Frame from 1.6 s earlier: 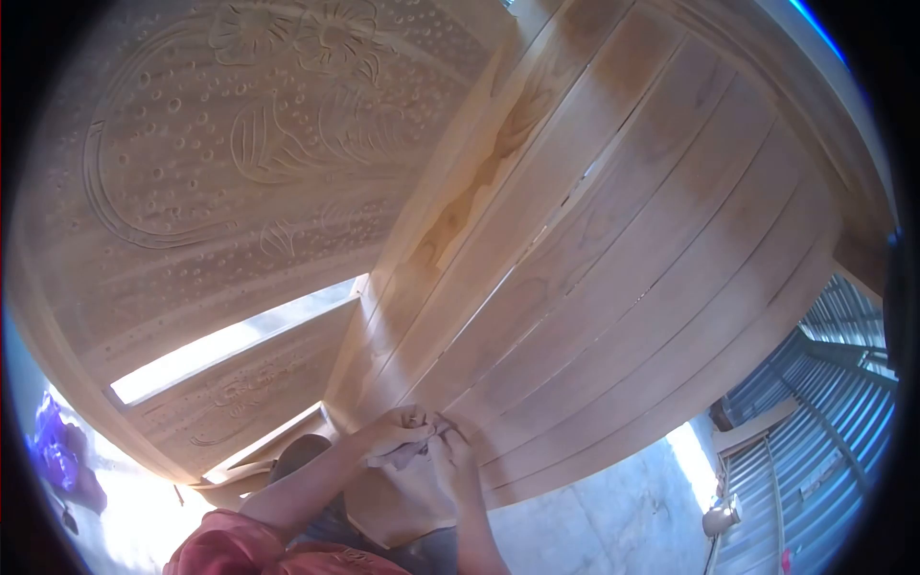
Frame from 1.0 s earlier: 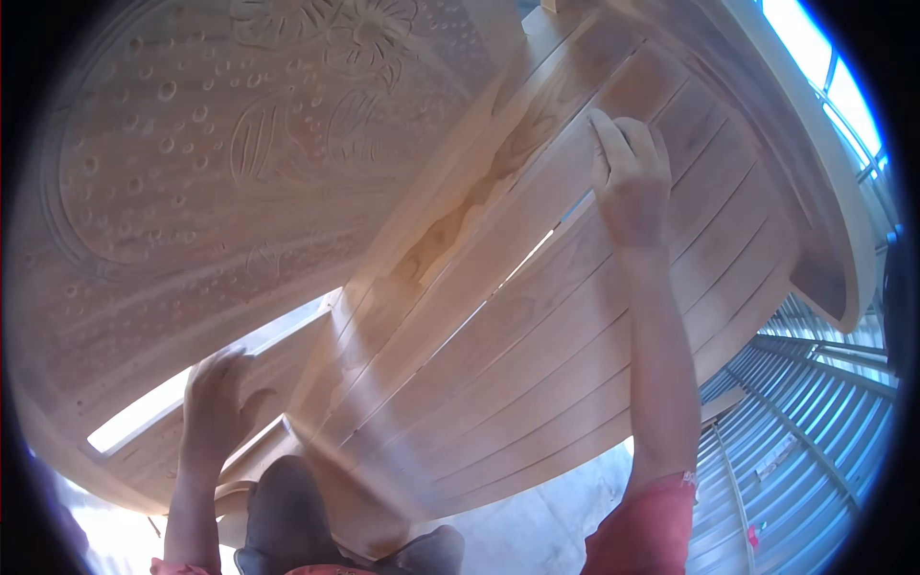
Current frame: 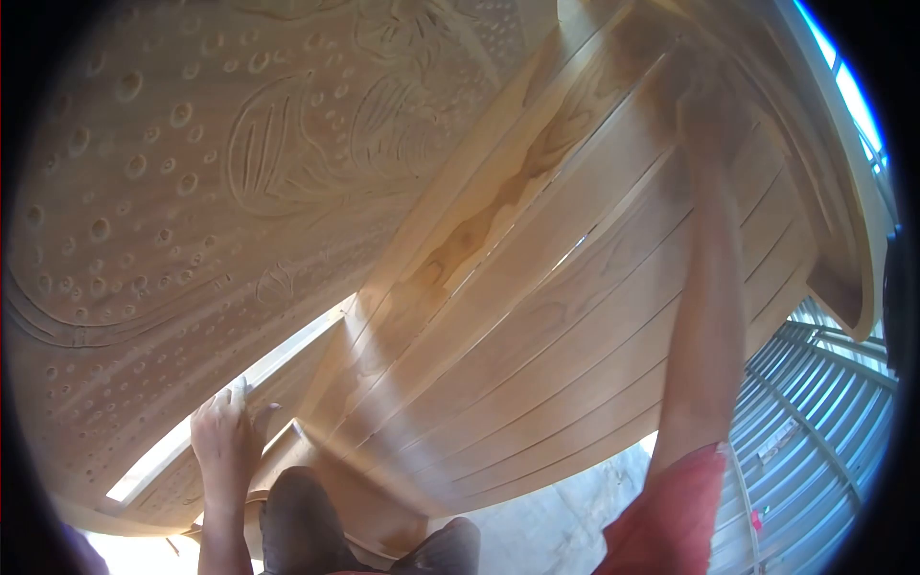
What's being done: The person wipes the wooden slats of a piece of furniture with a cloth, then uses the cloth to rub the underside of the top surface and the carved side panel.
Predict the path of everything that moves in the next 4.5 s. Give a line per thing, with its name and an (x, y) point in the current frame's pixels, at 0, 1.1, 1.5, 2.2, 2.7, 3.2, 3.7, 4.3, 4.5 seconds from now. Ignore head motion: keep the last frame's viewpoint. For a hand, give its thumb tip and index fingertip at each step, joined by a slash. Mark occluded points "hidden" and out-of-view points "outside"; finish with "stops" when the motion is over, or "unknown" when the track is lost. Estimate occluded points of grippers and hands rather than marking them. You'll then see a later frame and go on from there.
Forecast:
small folded grey cloth: (693, 81) (382, 489) (503, 390) (656, 102) (657, 110) (691, 54) (651, 89) (703, 71) (681, 40)
left hand: (268, 410)/(236, 382) (370, 484)/(357, 472) (323, 445)/(300, 425) (262, 428)/(224, 385) stops
right hand: (696, 75)/(691, 55) (396, 466)/(392, 462) (492, 380)/(487, 354) (663, 113)/(654, 95) (663, 99)/(661, 83) (677, 54)/(671, 40) (660, 88)/(661, 75) (695, 78)/(694, 72) (679, 43)/(679, 38)

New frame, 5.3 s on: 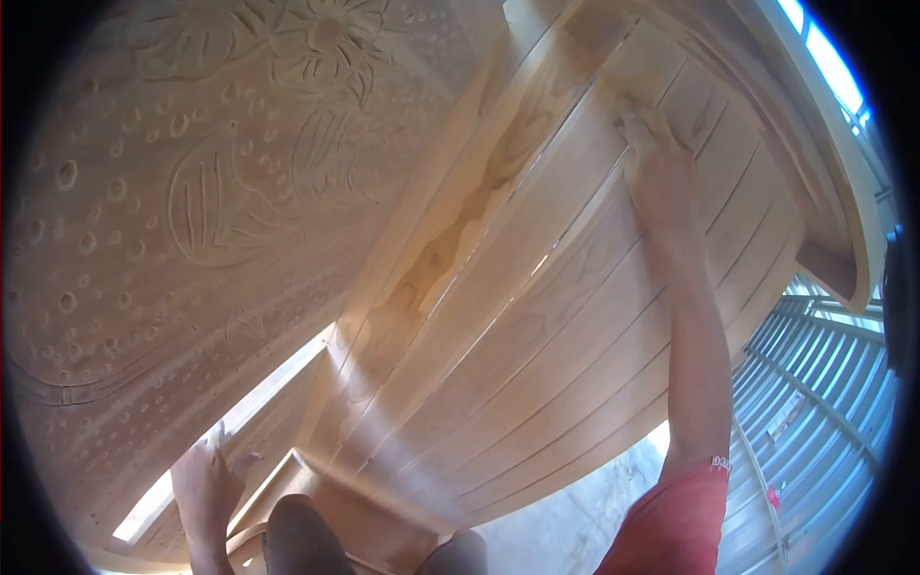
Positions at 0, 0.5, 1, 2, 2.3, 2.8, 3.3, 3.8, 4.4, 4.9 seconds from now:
small folded grey cloth: (627, 118) (673, 63) (621, 104) (641, 80) (655, 55) (640, 36) (672, 66) (657, 51) (638, 28) (660, 77)
right hand: (645, 126)/(636, 99) (680, 81)/(660, 53) (650, 134)/(639, 109) (647, 99)/(634, 73) (666, 76)/(649, 52) (646, 41)/(641, 25) (660, 60)/(654, 45) (662, 66)/(652, 52) (642, 27)/(631, 12) (673, 90)/(664, 74)

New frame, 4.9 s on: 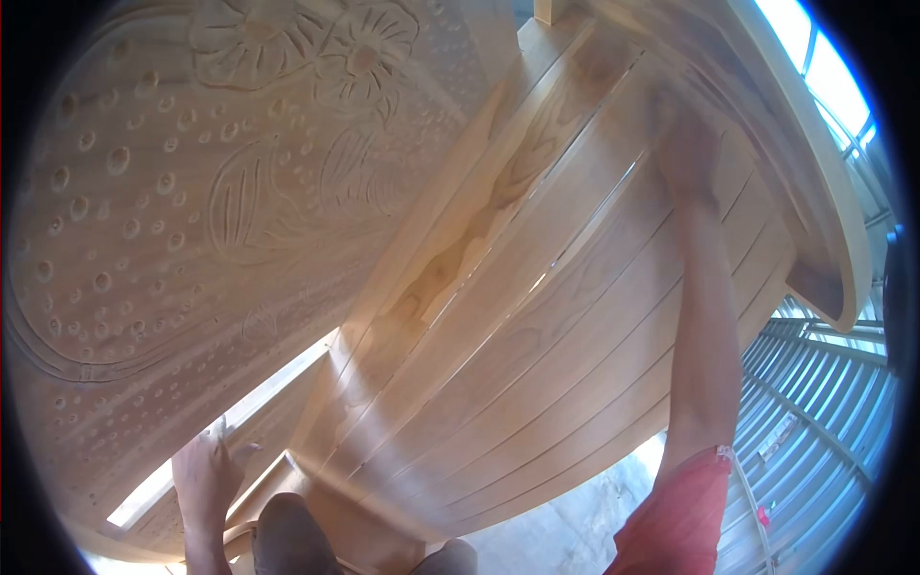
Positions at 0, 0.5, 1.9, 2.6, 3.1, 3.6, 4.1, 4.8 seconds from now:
small folded grey cloth: (661, 106) (668, 122) (659, 84) (684, 112) (646, 74) (468, 381) (461, 476) (588, 206)
left hand: (251, 449)/(218, 417) (249, 453)/(218, 421) (249, 451)/(217, 420) (251, 455)/(219, 422) (248, 453)/(218, 421) (260, 440)/(240, 415) (454, 477)/(462, 479) (585, 196)/(596, 181)
right hand: (673, 119)/(665, 103) (679, 127)/(665, 101) (663, 87)/(661, 80) (685, 113)/(681, 97) (648, 80)/(639, 51) (468, 385)/(459, 365) (462, 479)/(477, 448) (613, 466)/(638, 467)

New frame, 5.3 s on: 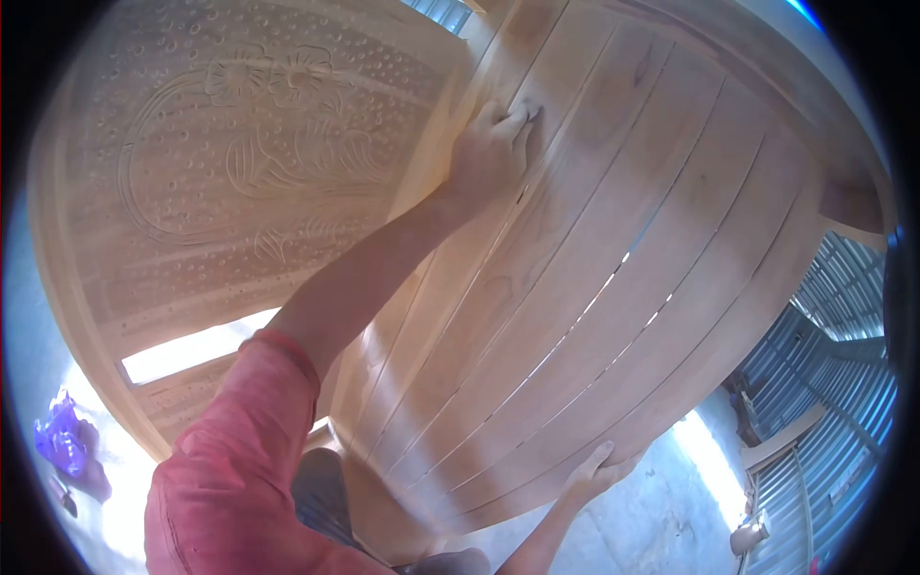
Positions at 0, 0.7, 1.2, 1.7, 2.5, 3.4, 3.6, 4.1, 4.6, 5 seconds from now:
small folded grey cloth: (530, 121) (539, 95) (549, 75) (570, 33) (599, 28) (525, 128) (566, 66) (527, 136) (468, 227) hidden
left hand: (536, 112)/(541, 99) (543, 100)/(541, 89) (556, 66)/(556, 53) (560, 33)/(564, 24) (585, 39)/(585, 36) (526, 128)/(535, 118) (553, 93)/(549, 92) (524, 135)/(536, 127) (477, 214)/(486, 196) (572, 24)/(559, 19)

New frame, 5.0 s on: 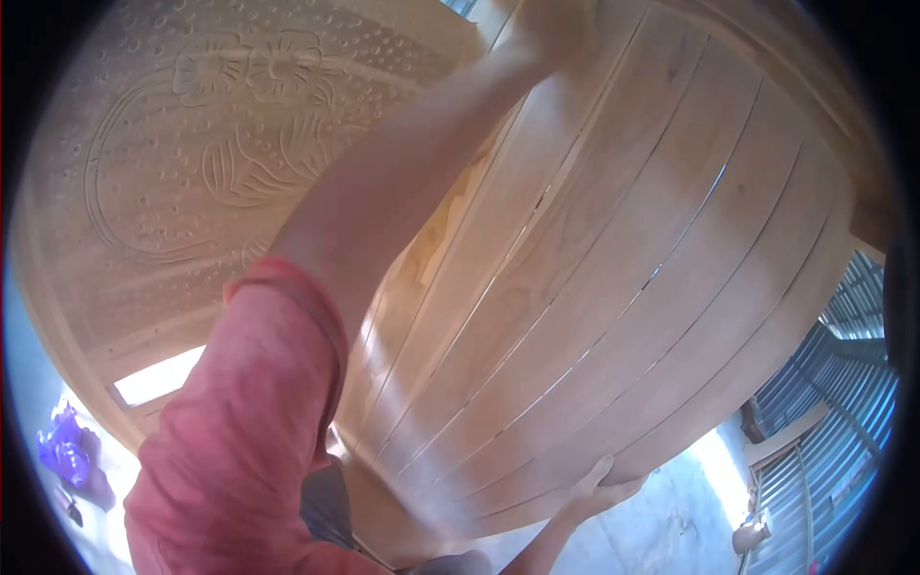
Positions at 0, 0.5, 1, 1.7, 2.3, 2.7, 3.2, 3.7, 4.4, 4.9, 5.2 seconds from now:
small folded grey cloth: hidden hidden hidden (622, 62) (581, 97) (595, 28) (547, 112) (591, 50) (554, 207) (561, 207) (564, 207)
left hand: (597, 8)/(582, 3) (590, 45)/(588, 33) (615, 12)/(607, 9) (603, 71)/(618, 58) (568, 108)/(581, 94) (585, 19)/(576, 19) (542, 107)/(552, 99) (593, 44)/(598, 38) (544, 205)/(562, 181) (641, 14)/(639, 9) (554, 207)/(567, 183)

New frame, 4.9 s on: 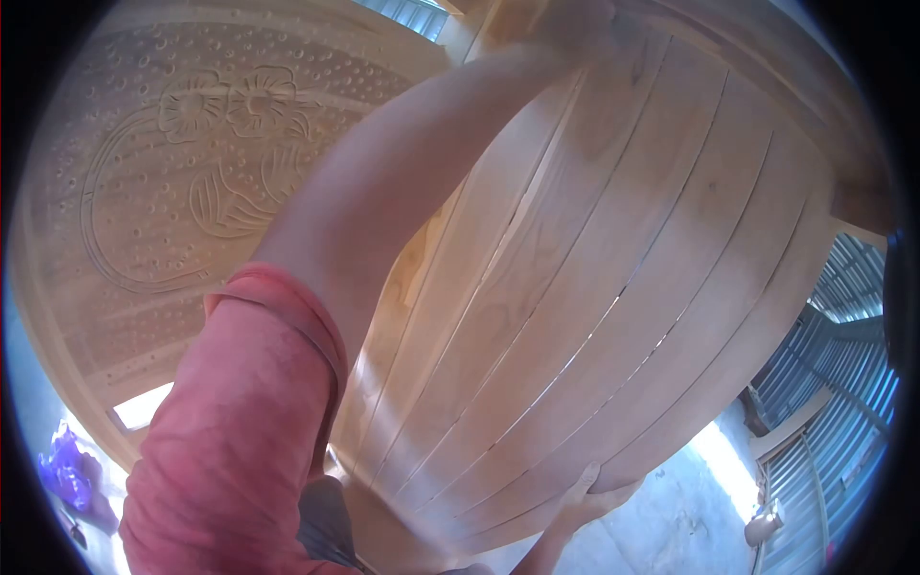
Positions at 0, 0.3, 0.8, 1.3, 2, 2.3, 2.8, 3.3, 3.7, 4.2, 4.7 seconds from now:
small folded grey cloth: (534, 221) (537, 221) (478, 266) (434, 301) (369, 432) (484, 199) (568, 15) (583, 23) (564, 8) (598, 22) (559, 2)
left hand: (601, 21)/(600, 16) (527, 221)/(539, 197) (583, 27)/(588, 10) (441, 303)/(439, 282) (363, 425)/(358, 406) (249, 395)/(238, 367) (254, 409)/(233, 381) stops
right hand: (597, 460)/(647, 466) (599, 461)/(646, 468) (599, 462)/(645, 467) (601, 469)/(640, 470) (374, 419)/(372, 405) (491, 206)/(481, 182) (574, 31)/(559, 14) (590, 31)/(579, 12) (577, 26)/(556, 6) (584, 35)/(562, 15) (566, 22)/(555, 8)

